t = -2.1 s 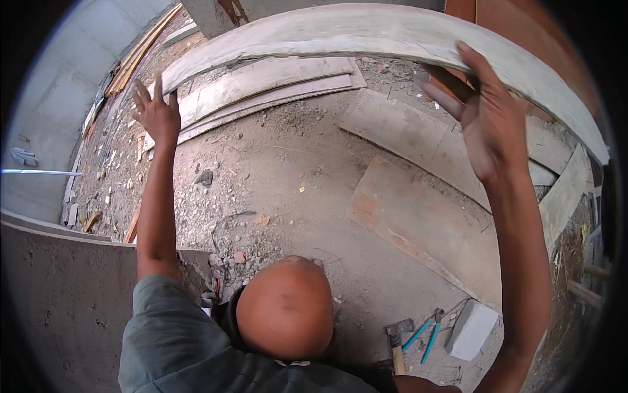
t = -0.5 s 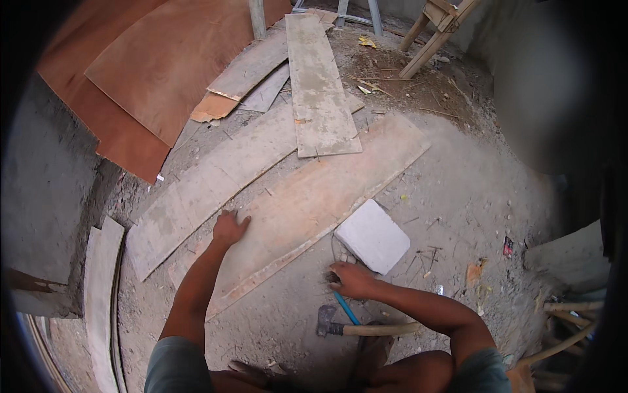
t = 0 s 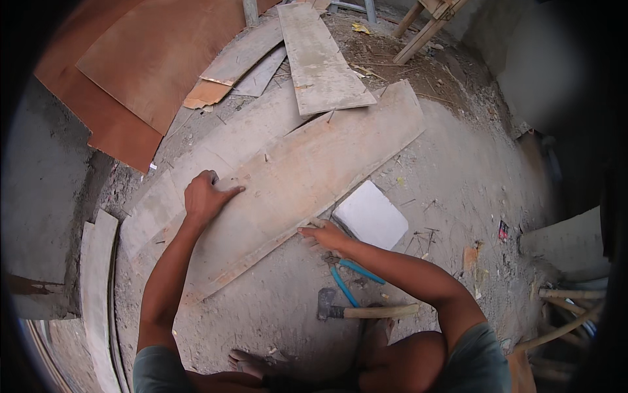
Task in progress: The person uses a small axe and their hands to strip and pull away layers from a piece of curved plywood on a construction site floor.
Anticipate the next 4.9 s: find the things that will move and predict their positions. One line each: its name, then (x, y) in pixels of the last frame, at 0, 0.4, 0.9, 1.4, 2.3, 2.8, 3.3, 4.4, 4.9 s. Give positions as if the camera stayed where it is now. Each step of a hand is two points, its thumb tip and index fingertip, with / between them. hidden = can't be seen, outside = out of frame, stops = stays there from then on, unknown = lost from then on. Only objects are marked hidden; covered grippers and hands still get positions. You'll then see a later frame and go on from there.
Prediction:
pinkish plywood board with nails: (299, 182) (298, 170) (307, 174) (297, 148) (335, 177) (329, 174) (385, 196) (350, 175) (352, 176)
small axe with wooden handle: (358, 311) (358, 311) (358, 311) (358, 311) (359, 312) (372, 303) (464, 268) (445, 221) (419, 229)
left hand: (240, 189)/(214, 192) (229, 195)/(210, 187) (221, 191)/(191, 191) (131, 104)/(96, 71) (291, 235)/(283, 222) (306, 180)/(302, 186) (368, 184)/(363, 191) (393, 232)/(388, 204) unknown
right hand: (296, 232)/(303, 219) (299, 234)/(303, 212) (403, 160)/(412, 142) (437, 137)/(450, 151) (352, 325)/(349, 308) (368, 310)/(364, 305) (465, 267)/(457, 249) (436, 209)/(434, 213) (415, 219)/(418, 215)

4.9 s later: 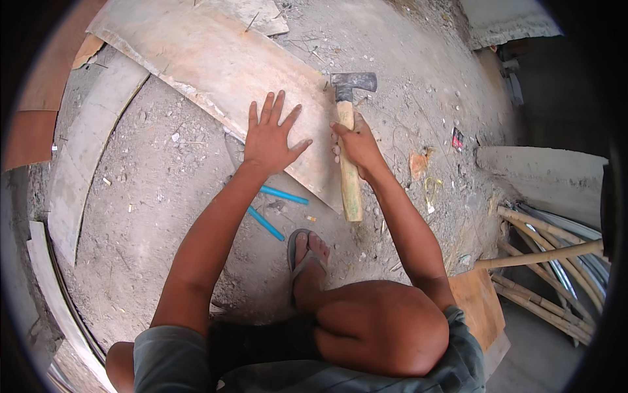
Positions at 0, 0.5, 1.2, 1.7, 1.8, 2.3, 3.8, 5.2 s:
small axe with wooden handle: (346, 133) (359, 116) (369, 116) (369, 104) (354, 97) (341, 98) (358, 121) (352, 124)
right hand: (338, 121)/(343, 116) (353, 119)/(366, 110) (357, 114)/(371, 106) (356, 97)/(366, 95) (339, 90)/(347, 90) (317, 94)/(324, 91) (344, 119)/(357, 116) (335, 109)/(341, 111)

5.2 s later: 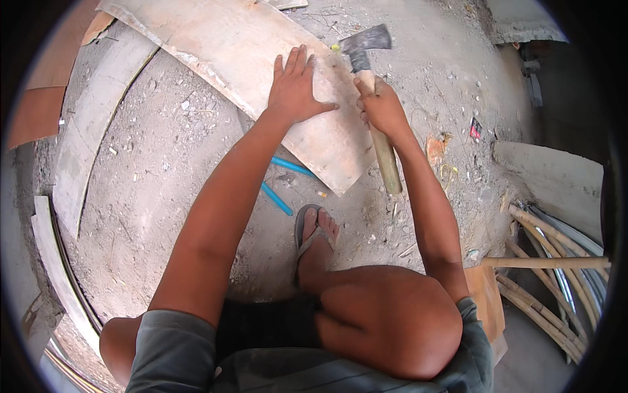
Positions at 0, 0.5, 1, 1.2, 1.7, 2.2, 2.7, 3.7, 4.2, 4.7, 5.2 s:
pinkish plywood board with nails: (250, 54) (267, 59) (320, 66) (326, 58) (283, 44) (281, 65) (278, 75) hidden hidden (281, 74) (277, 75)
small axe with wooden handle: (372, 98) (394, 90) (421, 104) (429, 120) (451, 133) (439, 154) (428, 126) (377, 69) (398, 63) (381, 77) (365, 66)
left hand: (335, 104)/(309, 55) (255, 75)/(224, 52) (244, 47)/(249, 53) (265, 51)/(270, 61) (258, 97)/(262, 100) (296, 152)/(287, 154) (312, 89)/(299, 56) unknown
right hand: (355, 83)/(361, 86) (372, 73)/(380, 74) (404, 91)/(406, 93) (414, 110)/(414, 111) (436, 122)/(441, 123) (427, 145)/(430, 142) (414, 106)/(419, 112) (369, 63)/(381, 48) (378, 55)/(397, 40) (366, 71)/(383, 55) (361, 69)/(376, 50)

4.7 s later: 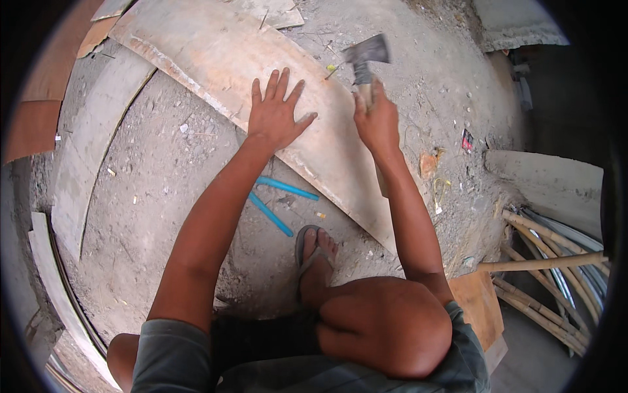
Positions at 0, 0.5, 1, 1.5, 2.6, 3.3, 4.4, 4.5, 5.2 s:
pinkish plywood board with nails: (270, 98) (266, 100) (262, 101) (269, 100) (281, 95) (305, 112) hidden hidden (292, 119)
small axe with wooden handle: (368, 98) (352, 88) (377, 99) (345, 98) (377, 106) (421, 156) (365, 70) (362, 68) (356, 62)
right hand: (353, 94)/(369, 76) (348, 91)/(363, 71) (361, 87)/(379, 78) (344, 97)/(359, 78) (364, 95)/(373, 94) (410, 144)/(412, 143) (355, 65)/(367, 39) (352, 65)/(363, 38) (345, 72)/(349, 42)

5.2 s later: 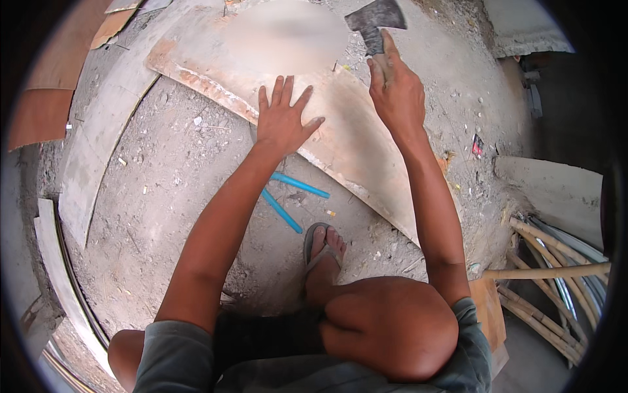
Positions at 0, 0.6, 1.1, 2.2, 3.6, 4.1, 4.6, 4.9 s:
pinkish plywood board with nails: (314, 116) (317, 116) (319, 115) (321, 117) (316, 115) (314, 100) (369, 84) (376, 100)
small axe with wooden handle: (381, 64) (381, 90) (368, 72) (377, 88) (375, 80) (407, 108) (466, 140) (481, 176)
right hand: (370, 72)/(375, 44) (369, 85)/(380, 60) (361, 78)/(359, 54) (367, 77)/(379, 58) (351, 76)/(362, 62) (393, 99)/(403, 98) (455, 122)/(451, 126) (469, 159)/(466, 161)

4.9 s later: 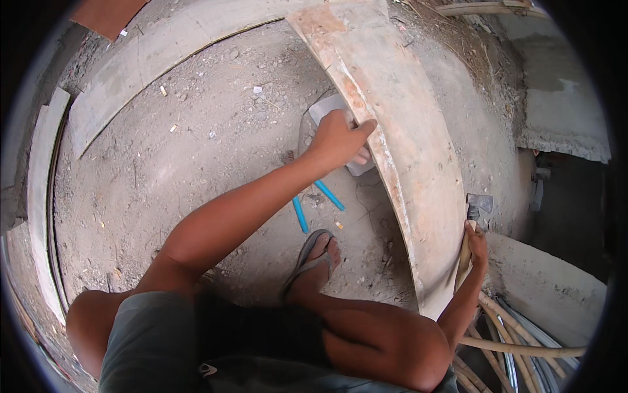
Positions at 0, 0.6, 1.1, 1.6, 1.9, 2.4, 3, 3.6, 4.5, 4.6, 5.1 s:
pinkish plywood board with nails: (412, 142) (380, 163) (380, 165) (377, 166) hidden hidden hidden hidden hidden hidden (383, 167)
small axe with wooden handle: (470, 238) (449, 209) (417, 183) (412, 137) (413, 125) (424, 93) (416, 110) (416, 109) (415, 112) (422, 112) (404, 134)
left hand: (367, 125)/(359, 132) (317, 70)/(284, 50) (366, 123)/(359, 85) (366, 139)/(364, 98) unknown
right hand: (464, 220)/(461, 221) (446, 198)/(446, 202) (417, 163)/(414, 165) (403, 119)/(400, 126) (402, 115)/(405, 119) (417, 97)/(423, 93) (413, 109)/(421, 107) (415, 108)/(424, 105) (407, 115)/(416, 112) (410, 106)/(419, 106) (396, 128)/(404, 131)

